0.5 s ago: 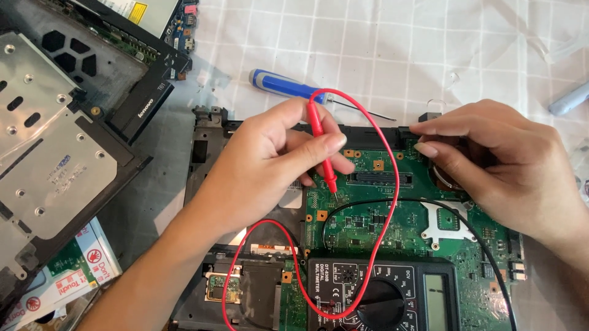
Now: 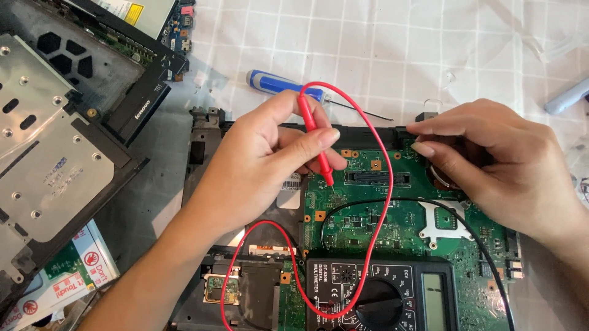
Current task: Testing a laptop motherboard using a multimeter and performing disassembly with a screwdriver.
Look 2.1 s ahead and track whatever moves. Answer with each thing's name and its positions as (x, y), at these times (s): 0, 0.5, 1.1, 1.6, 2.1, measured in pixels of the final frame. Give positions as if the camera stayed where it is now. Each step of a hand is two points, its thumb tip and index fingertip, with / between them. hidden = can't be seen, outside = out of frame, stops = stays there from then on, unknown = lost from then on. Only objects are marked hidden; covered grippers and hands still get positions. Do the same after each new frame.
right hand: (423, 149)/(417, 128) (423, 149)/(418, 129) (423, 148)/(417, 128) (576, 297)/outside outside

